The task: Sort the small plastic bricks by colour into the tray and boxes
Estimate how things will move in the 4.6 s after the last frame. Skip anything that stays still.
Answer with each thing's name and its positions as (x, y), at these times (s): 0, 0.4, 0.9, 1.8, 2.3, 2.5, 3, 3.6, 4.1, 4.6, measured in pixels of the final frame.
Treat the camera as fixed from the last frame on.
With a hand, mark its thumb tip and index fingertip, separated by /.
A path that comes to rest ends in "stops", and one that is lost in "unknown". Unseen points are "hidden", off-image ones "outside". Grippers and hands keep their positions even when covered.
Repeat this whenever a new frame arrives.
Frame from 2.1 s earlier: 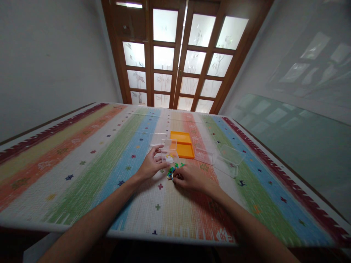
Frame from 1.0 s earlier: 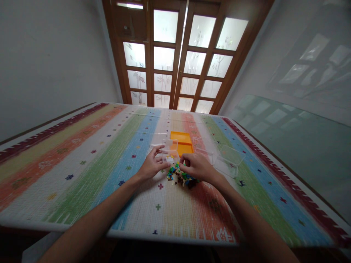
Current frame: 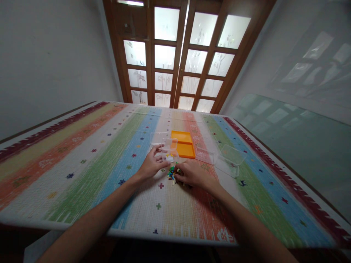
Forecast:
right hand: (176, 175)/(177, 177) (179, 163)/(177, 161) (176, 160)/(173, 160) (176, 157)/(173, 157) (174, 156)/(173, 158) (174, 156)/(172, 157) (174, 158)/(170, 161) (185, 157)/(181, 159) (180, 175)/(175, 175) (179, 175)/(177, 177)

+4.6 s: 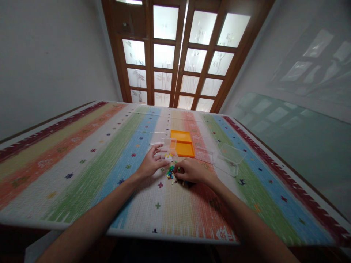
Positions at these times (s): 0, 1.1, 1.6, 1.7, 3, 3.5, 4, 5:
right hand: (178, 174)/(176, 177) (176, 175)/(173, 177) (178, 176)/(175, 177) (178, 176)/(173, 177) (178, 176)/(176, 176) (177, 176)/(175, 179) (176, 176)/(172, 180) (177, 155)/(175, 155)

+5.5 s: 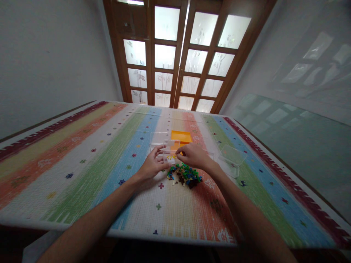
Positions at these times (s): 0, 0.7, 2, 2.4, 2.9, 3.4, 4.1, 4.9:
right hand: (179, 155)/(177, 157) (176, 179)/(172, 182) (171, 182)/(169, 183) (174, 173)/(173, 172) (176, 159)/(172, 160) (181, 156)/(175, 157) (186, 163)/(176, 156) (193, 164)/(190, 149)

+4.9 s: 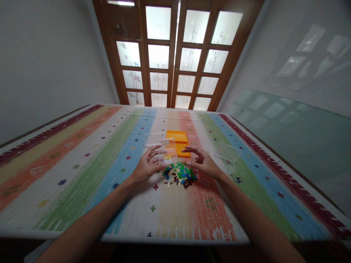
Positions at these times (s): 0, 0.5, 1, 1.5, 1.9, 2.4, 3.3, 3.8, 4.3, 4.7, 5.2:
small clear hinged plastic box: (167, 151) (175, 156) (173, 156) (133, 148) (131, 148) (134, 149) stops
wide clear hinged plastic box: (154, 141) (154, 141) (154, 141) (154, 141) (154, 141) (154, 141) (154, 141) (154, 141) (155, 144) (157, 141) (179, 142)
left hand: (166, 166)/(162, 147) (171, 170)/(163, 147) (170, 171)/(173, 170) (133, 159)/(133, 160) (131, 158)/(130, 159) (136, 159)/(134, 160) (141, 160)/(144, 159) (158, 157)/(159, 154) (155, 155)/(158, 155) (157, 153)/(162, 152) (173, 155)/(179, 155)
right hand: (187, 164)/(184, 149) (180, 170)/(184, 147) (177, 170)/(181, 152) (189, 166)/(187, 161) (195, 166)/(192, 165) (195, 169)/(191, 168) (196, 175)/(192, 177) (190, 162)/(187, 163) (190, 162)/(187, 163) (188, 160)/(185, 155) (182, 159)/(182, 143)

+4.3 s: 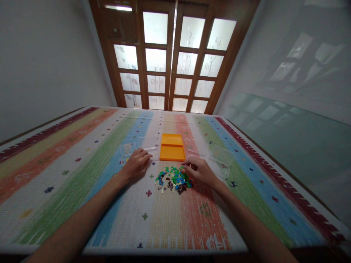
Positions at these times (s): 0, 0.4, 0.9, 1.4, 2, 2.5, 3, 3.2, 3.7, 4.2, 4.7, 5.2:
wide clear hinged plastic box: (149, 148) (150, 145) (172, 146) (172, 147) (172, 150) (164, 149) (164, 148) (164, 148) (166, 152) (165, 152) (161, 150) (161, 151)
left hand: (150, 160)/(153, 159) (151, 157)/(156, 156) (166, 159)/(172, 160) (165, 163)/(162, 143) (166, 169)/(164, 145) (162, 162)/(158, 143) (163, 163)/(159, 145) (163, 164)/(158, 145) (166, 168)/(162, 148) (167, 168)/(162, 148) (163, 165)/(159, 146) (163, 164)/(159, 146)
right hand: (184, 166)/(182, 167) (182, 164)/(180, 159) (176, 164)/(177, 146) (180, 166)/(180, 145) (179, 169)/(177, 147) (178, 181)/(177, 179) (174, 192)/(174, 191) (174, 188)/(174, 191) (175, 157)/(174, 160) (173, 155)/(172, 157) (159, 185)/(159, 186) (157, 180)/(155, 182)

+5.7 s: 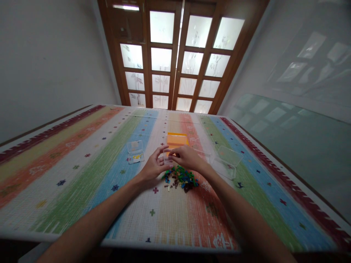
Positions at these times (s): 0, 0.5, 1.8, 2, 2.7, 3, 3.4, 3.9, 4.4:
right hand: (171, 157)/(169, 159) (172, 158)/(171, 160) (171, 187)/(170, 190) (170, 188)/(168, 190) (173, 157)/(171, 158) (172, 157)/(169, 159) (175, 156)/(172, 159) (174, 168)/(172, 169) (176, 176)/(169, 177)

